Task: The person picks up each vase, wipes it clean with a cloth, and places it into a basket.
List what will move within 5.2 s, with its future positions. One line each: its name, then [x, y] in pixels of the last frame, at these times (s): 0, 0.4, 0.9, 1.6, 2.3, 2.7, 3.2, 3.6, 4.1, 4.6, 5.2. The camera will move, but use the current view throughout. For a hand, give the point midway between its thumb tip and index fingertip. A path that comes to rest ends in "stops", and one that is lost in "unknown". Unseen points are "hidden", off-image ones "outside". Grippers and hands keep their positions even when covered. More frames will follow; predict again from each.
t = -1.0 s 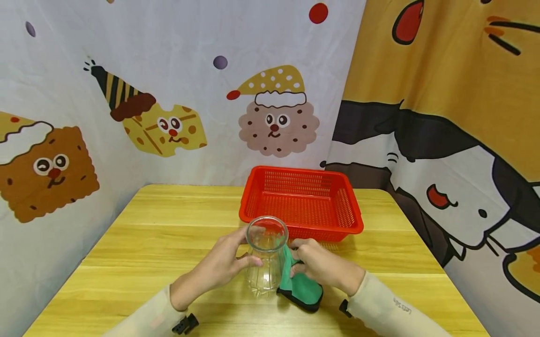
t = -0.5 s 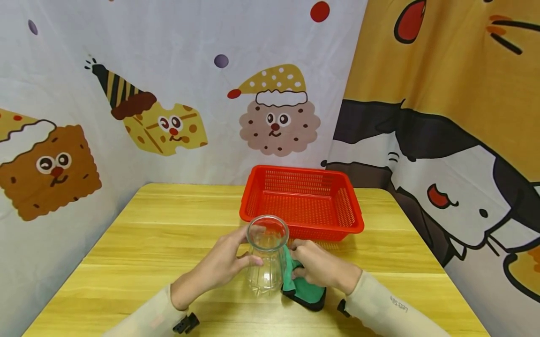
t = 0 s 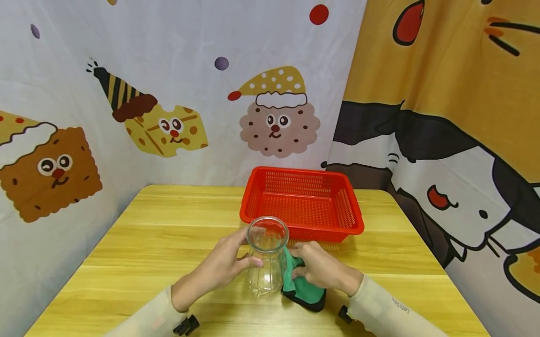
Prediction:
green cloth with dark edging: [302, 283] [302, 283] [301, 281] [300, 269] [298, 262] [299, 259] [297, 258] [298, 259] [297, 259] [297, 261] [298, 265]
right hand: [284, 270] [286, 269] [286, 263] [286, 252] [288, 243] [290, 238] [289, 239] [289, 240] [289, 241] [288, 244] [288, 253]

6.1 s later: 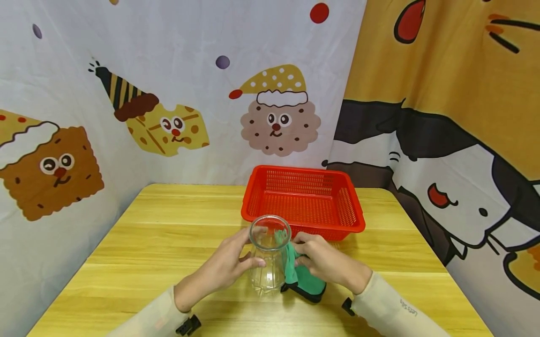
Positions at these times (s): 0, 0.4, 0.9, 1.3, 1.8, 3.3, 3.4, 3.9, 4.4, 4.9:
green cloth with dark edging: [303, 273] [306, 278] [307, 280] [307, 280] [307, 279] [303, 267] [303, 265] [302, 258] [301, 252] [301, 252]
right hand: [294, 263] [291, 265] [290, 269] [291, 268] [291, 268] [290, 248] [289, 247] [289, 241] [292, 236] [292, 237]

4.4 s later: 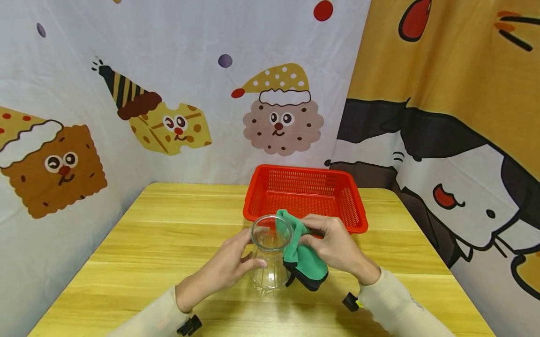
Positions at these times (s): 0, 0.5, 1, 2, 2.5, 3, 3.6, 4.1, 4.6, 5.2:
green cloth with dark edging: [303, 253] [303, 253] [301, 254] [301, 257] [301, 260] [303, 264] [303, 267] [304, 270] [307, 278] [307, 281]
right hand: [294, 236] [293, 238] [293, 239] [292, 243] [292, 246] [293, 250] [294, 254] [296, 259] [295, 267] [293, 270]

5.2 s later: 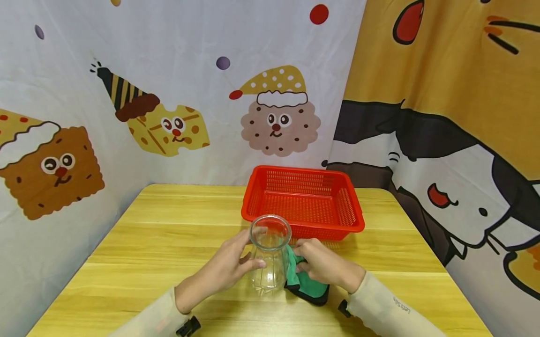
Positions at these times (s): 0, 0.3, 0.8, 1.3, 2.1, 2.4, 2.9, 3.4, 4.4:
green cloth with dark edging: [305, 280] [305, 280] [305, 279] [304, 277] [301, 266] [300, 261] [300, 257] [301, 251] [323, 258]
right hand: [291, 269] [292, 270] [290, 265] [290, 259] [288, 248] [289, 242] [289, 239] [294, 236] [315, 247]

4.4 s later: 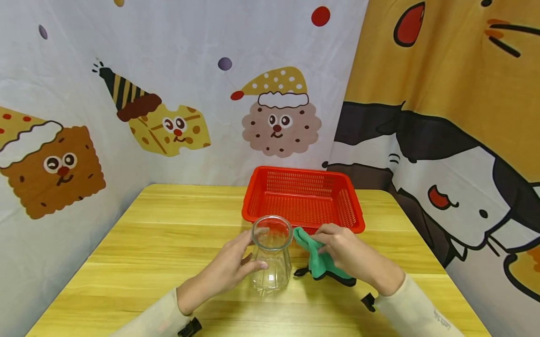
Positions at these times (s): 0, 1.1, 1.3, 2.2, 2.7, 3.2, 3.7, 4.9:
clear glass vase: [271, 258] [273, 258] [273, 257] [273, 257] [274, 258] [273, 257] [274, 257] [270, 241]
right hand: [316, 248] [301, 262] [301, 262] [334, 214] [341, 203] stops

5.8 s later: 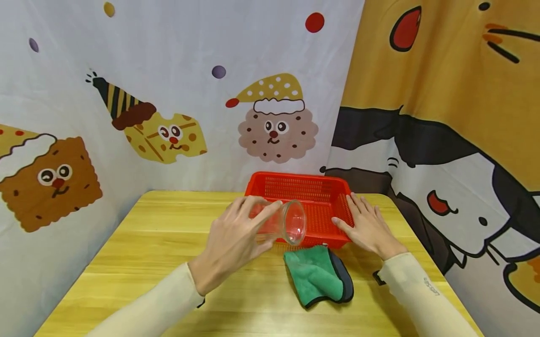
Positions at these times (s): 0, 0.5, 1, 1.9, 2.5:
clear glass vase: [273, 220] [284, 209] [288, 198] [288, 192] [294, 198]
left hand: [281, 222] [291, 208] [296, 199] [302, 196] [307, 198]

